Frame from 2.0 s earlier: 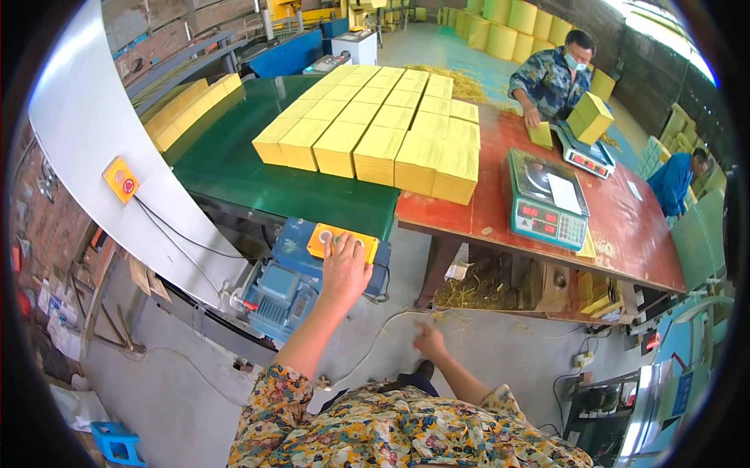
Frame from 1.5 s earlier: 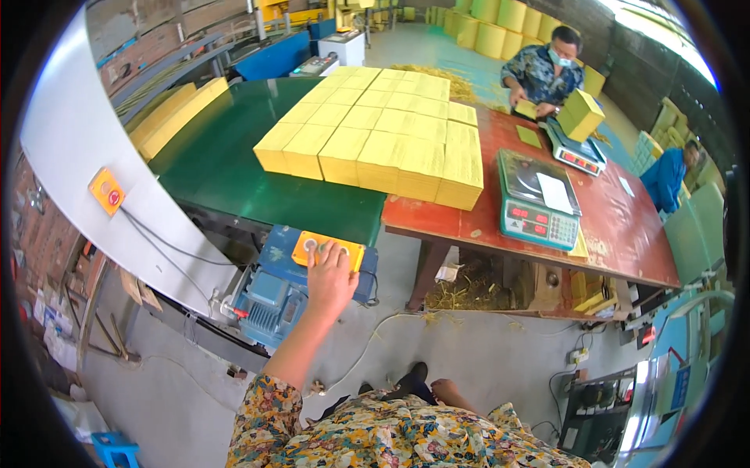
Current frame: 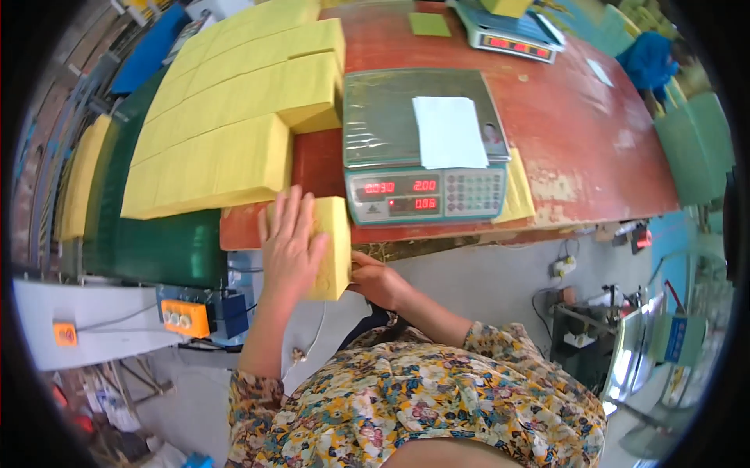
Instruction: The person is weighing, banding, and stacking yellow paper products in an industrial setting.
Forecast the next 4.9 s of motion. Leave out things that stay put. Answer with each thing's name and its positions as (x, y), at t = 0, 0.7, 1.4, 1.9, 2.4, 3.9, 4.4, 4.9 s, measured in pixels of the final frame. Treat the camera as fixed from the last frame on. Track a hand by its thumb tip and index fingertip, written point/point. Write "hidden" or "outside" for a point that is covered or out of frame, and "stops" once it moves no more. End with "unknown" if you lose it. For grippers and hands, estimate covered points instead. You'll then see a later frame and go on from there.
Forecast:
thick yellow paper stack: (314, 247) (306, 251) hidden hidden hidden (531, 186) (484, 97) (439, 89)
white paper slips: (450, 132) (450, 132) (493, 147) (563, 211) (595, 276) hidden hidden hidden
left hand: (318, 234)/(302, 197) (275, 256)/(290, 248) unknown
right hand: (356, 274)/(336, 254) (357, 267)/(347, 255) (515, 178)/(508, 180) (564, 233)/(558, 234) (585, 296)/(584, 294) (516, 179)/(494, 171) (536, 100)/(531, 70) (442, 91)/(443, 67)

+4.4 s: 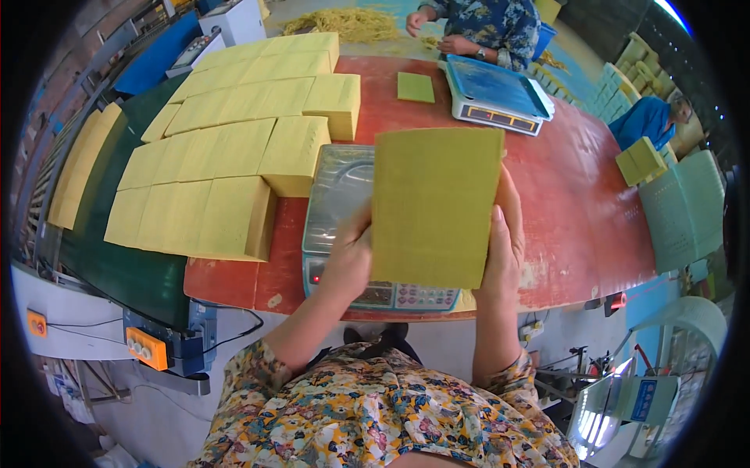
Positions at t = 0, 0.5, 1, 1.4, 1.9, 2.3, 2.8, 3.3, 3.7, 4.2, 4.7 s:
thick yellow paper stack: (434, 208) (395, 187) (509, 188) stops
thick yellow paper stack: (295, 153) (295, 153) (295, 153) (295, 153) (295, 153) (295, 153) (295, 153) (308, 149) (345, 187) (362, 269) (355, 307)
teal digital scale with steel pan: (349, 216) (349, 216) (391, 239) (398, 241) (469, 231) (493, 233) stops
thin pile of yellow sheets: (465, 302) (467, 278) (467, 265) (474, 267) (553, 265) (564, 272) stops
left hand: (389, 225)/(400, 204) (320, 207)/(311, 187) (296, 204)/(309, 201) (299, 223)/(303, 217) (414, 223)/(407, 212) (459, 197)/(424, 183) (430, 169)/(383, 140) (318, 152)/(288, 138) (348, 190)/(335, 165) (306, 291)/(279, 274) (338, 331)/(335, 310)
right hand: (493, 206)/(495, 168) (397, 188)/(403, 159) (470, 271)/(474, 246) (486, 272)/(490, 252) (562, 268)/(564, 249) (589, 210)/(572, 194) (562, 222)/(554, 206) (318, 136)/(326, 111) (370, 191)/(381, 168) (387, 262)/(384, 233) (382, 316)/(387, 270)

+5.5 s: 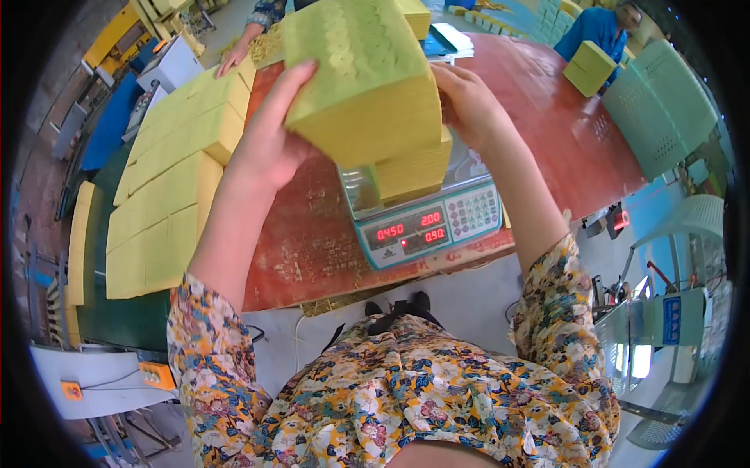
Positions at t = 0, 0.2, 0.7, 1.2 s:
thick yellow paper stack: (361, 80) (387, 81) (387, 84) (399, 84)
left hand: (293, 62)/(324, 66) (359, 55)/(358, 67) (364, 62)/(361, 78) (337, 81)/(349, 93)
right hand: (425, 64)/(405, 74) (434, 76)/(419, 86) (432, 84)/(417, 96) (439, 99)/(424, 98)

